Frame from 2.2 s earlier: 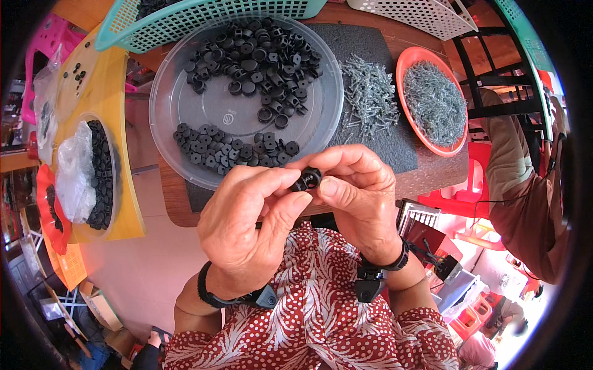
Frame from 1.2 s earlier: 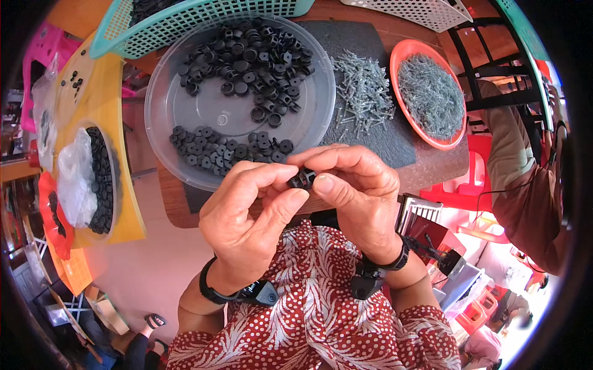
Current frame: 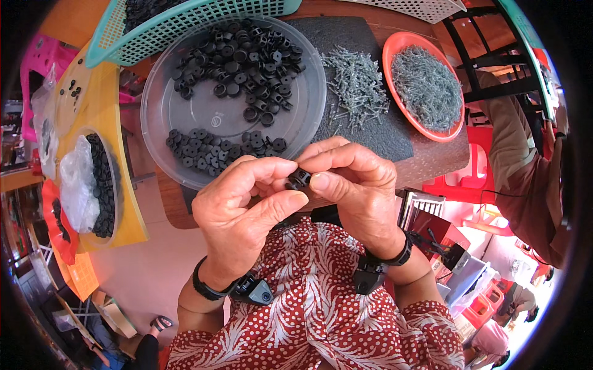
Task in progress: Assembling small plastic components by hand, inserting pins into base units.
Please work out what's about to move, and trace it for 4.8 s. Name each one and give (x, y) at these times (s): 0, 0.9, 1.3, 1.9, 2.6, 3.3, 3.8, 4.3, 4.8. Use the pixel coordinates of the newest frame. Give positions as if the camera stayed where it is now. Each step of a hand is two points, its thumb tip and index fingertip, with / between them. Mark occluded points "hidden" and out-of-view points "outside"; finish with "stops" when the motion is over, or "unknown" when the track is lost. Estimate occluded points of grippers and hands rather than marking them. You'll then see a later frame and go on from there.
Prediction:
black plastic cord-lock assembly: (298, 179) (302, 181) (309, 180) (309, 179) (312, 186) outside hidden hidden hidden
left hand: (302, 194)/(289, 166) (307, 197)/(295, 164) (312, 194)/(295, 164) (314, 191)/(299, 164) (321, 209)/(291, 181) (221, 143)/(212, 127) (233, 122)/(236, 108) (242, 110)/(244, 100) (233, 136)/(239, 122)
right hand: (314, 181)/(311, 169) (314, 180)/(312, 170) (319, 178)/(318, 168) (318, 178)/(317, 168) (320, 189)/(319, 179) outside (387, 6)/outside (370, 101)/(366, 94) (351, 146)/(354, 135)

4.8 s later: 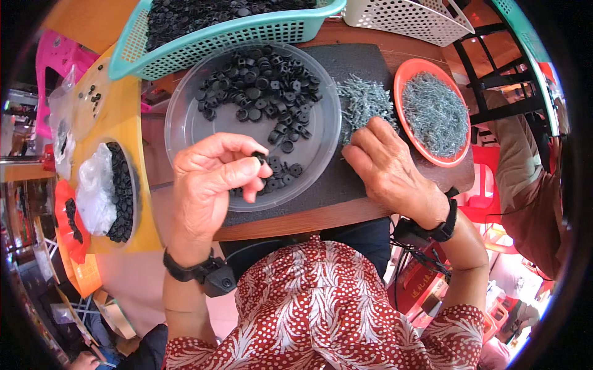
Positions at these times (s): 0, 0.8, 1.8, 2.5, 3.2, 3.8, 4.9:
black round plastic base: (258, 157) (274, 187) (278, 198) (238, 175) (241, 160) (259, 169) (293, 187)
small metal spring pin: hidden (286, 188) (285, 196) (247, 172) (247, 159) (268, 162) hidden
black plastic housing cap: hidden hidden hidden hidden (268, 171) (277, 175) (307, 181)
left hand: (253, 161)/(258, 148) (257, 183)/(270, 167) (279, 207)/(274, 187) (233, 179)/(232, 162) (240, 163)/(239, 148) (258, 173)/(258, 157) (296, 198)/(280, 179)
right hand: (360, 172)/(363, 161) (303, 192)/(302, 178) (299, 196)/(299, 187) (307, 148)/(297, 140) (289, 174)/(286, 163) (288, 191)/(287, 170) (314, 194)/(311, 161)

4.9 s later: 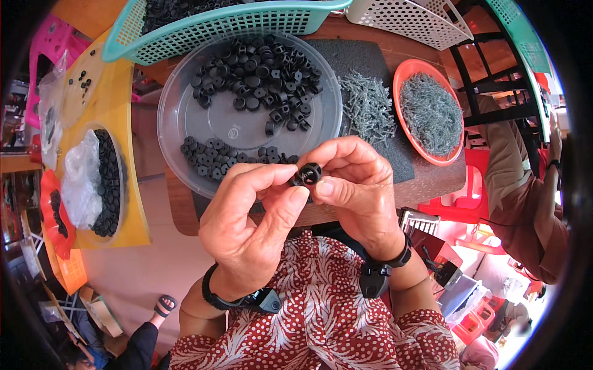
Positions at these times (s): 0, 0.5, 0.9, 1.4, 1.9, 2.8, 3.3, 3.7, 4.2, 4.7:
black round plastic base: (297, 179) (297, 181) (301, 184) (305, 187) stops
black plastic housing cap: (310, 173) (308, 175) (311, 177) (314, 178) (310, 182) (311, 180) (310, 186) (311, 180) stops
left hand: (299, 190)/(284, 170) (303, 193)/(288, 171) (306, 196)/(292, 175) (308, 201)/(294, 170) (307, 202)/(294, 169) (311, 201)/(298, 166) (309, 207)/(303, 172) (309, 201)/(294, 179) (303, 202)/(290, 184) (306, 201)/(292, 184)
right hand: (318, 186)/(315, 153) (313, 189)/(313, 154) (320, 185)/(315, 158) (324, 184)/(323, 162) (322, 187)/(318, 166) (323, 180)/(318, 165) (322, 189)/(318, 174) (324, 178)/(318, 169) stops

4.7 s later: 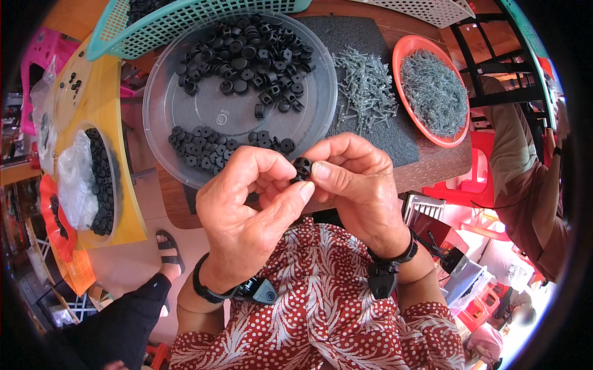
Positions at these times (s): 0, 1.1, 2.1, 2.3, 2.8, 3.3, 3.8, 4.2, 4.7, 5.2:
black round plastic base: (297, 175) (304, 177) (314, 188) (315, 180) hidden hidden hidden hidden hidden hidden
black plastic housing cap: (302, 167) (307, 172) (318, 186) (319, 179) (344, 114) hidden hidden hidden hidden hidden
black round plastic base: hidden hidden hidden hidden hidden hidden hidden hidden (266, 143) (275, 159)
left hand: (301, 188)/(284, 171) (306, 193)/(297, 154) (331, 198)/(309, 169) (334, 184)/(313, 159) (296, 170)/(289, 142) (231, 132)/(233, 111) (281, 122)/(282, 106) (280, 126)/(276, 114) (271, 148)/(261, 140) (278, 167)/(270, 152)
right hand: (317, 167)/(312, 153) (320, 172)/(319, 159) (326, 183)/(328, 173) (330, 176)/(331, 166) (362, 118)/(358, 108) outside (405, 57)/(404, 46) (363, 125)/(358, 116) (369, 129)/(360, 123) (357, 133)/(352, 125)

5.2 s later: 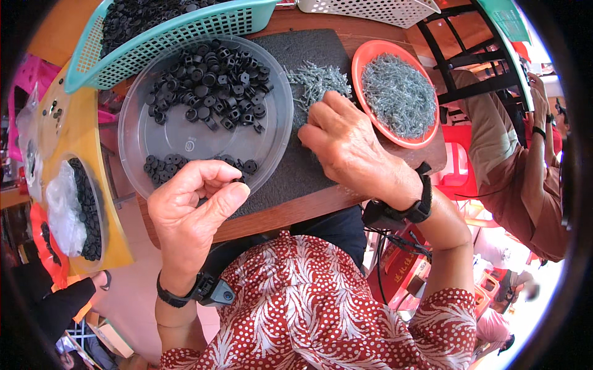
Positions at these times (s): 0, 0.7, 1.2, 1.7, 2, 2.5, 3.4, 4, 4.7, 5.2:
black round plastic base: (238, 180) (235, 181) (230, 179) (238, 188) (241, 186) (244, 188) (249, 198) (190, 181) (192, 177) (207, 186)
small metal spring pin: hidden hidden hidden hidden (268, 176) (259, 185) (222, 180) (200, 177) (202, 172) (219, 181)
black plastic housing cap: hidden hidden hidden hidden hidden hidden hidden hidden (221, 171) (237, 183)
left hand: (241, 188)/(234, 174) (235, 183)/(228, 169) (231, 183)/(225, 167) (225, 193)/(236, 171) (230, 191)/(241, 168) (223, 183)/(243, 172) (245, 204)/(246, 180) (181, 185)/(189, 167) (184, 183)/(190, 162) (199, 196)/(207, 168)
right hand: (321, 145)/(314, 138) (331, 143)/(330, 139) (319, 148)/(324, 146) (314, 163)/(303, 139) (281, 185)/(279, 164) (268, 195)/(271, 180) (265, 207)/(266, 193) (236, 124)/(221, 119) (236, 180)/(221, 160) (247, 197)/(242, 173)

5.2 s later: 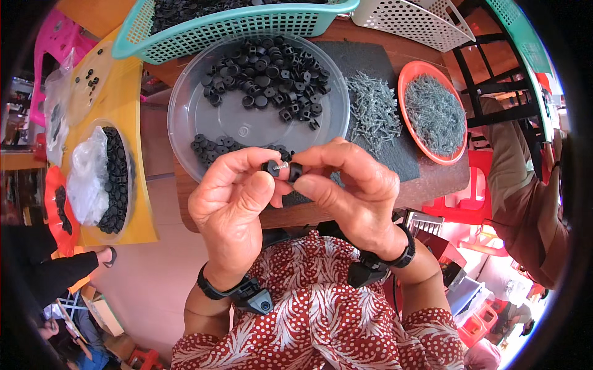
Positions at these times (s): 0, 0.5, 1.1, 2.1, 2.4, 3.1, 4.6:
black round plastic base: (271, 168) (283, 171) (296, 177) (303, 180) (304, 182) (310, 190) (320, 196)
small metal spring pin: (283, 166) (295, 169) (307, 178) hidden hidden hidden hidden
black plastic housing cap: (295, 172) (306, 169) (317, 176) (317, 176) (314, 180) (317, 186) (323, 194)
left hand: (264, 177)/(269, 153) (277, 177)/(280, 154) (299, 189)/(286, 164) (311, 188)/(293, 170) (312, 193)/(295, 171) (317, 202)/(305, 170) (335, 212)/(311, 183)
right hand: (300, 186)/(303, 163) (311, 186)/(313, 159) (324, 187)/(321, 157) (325, 189)/(320, 161) (320, 193)/(319, 167) (325, 194)/(323, 174) (328, 197)/(332, 186)

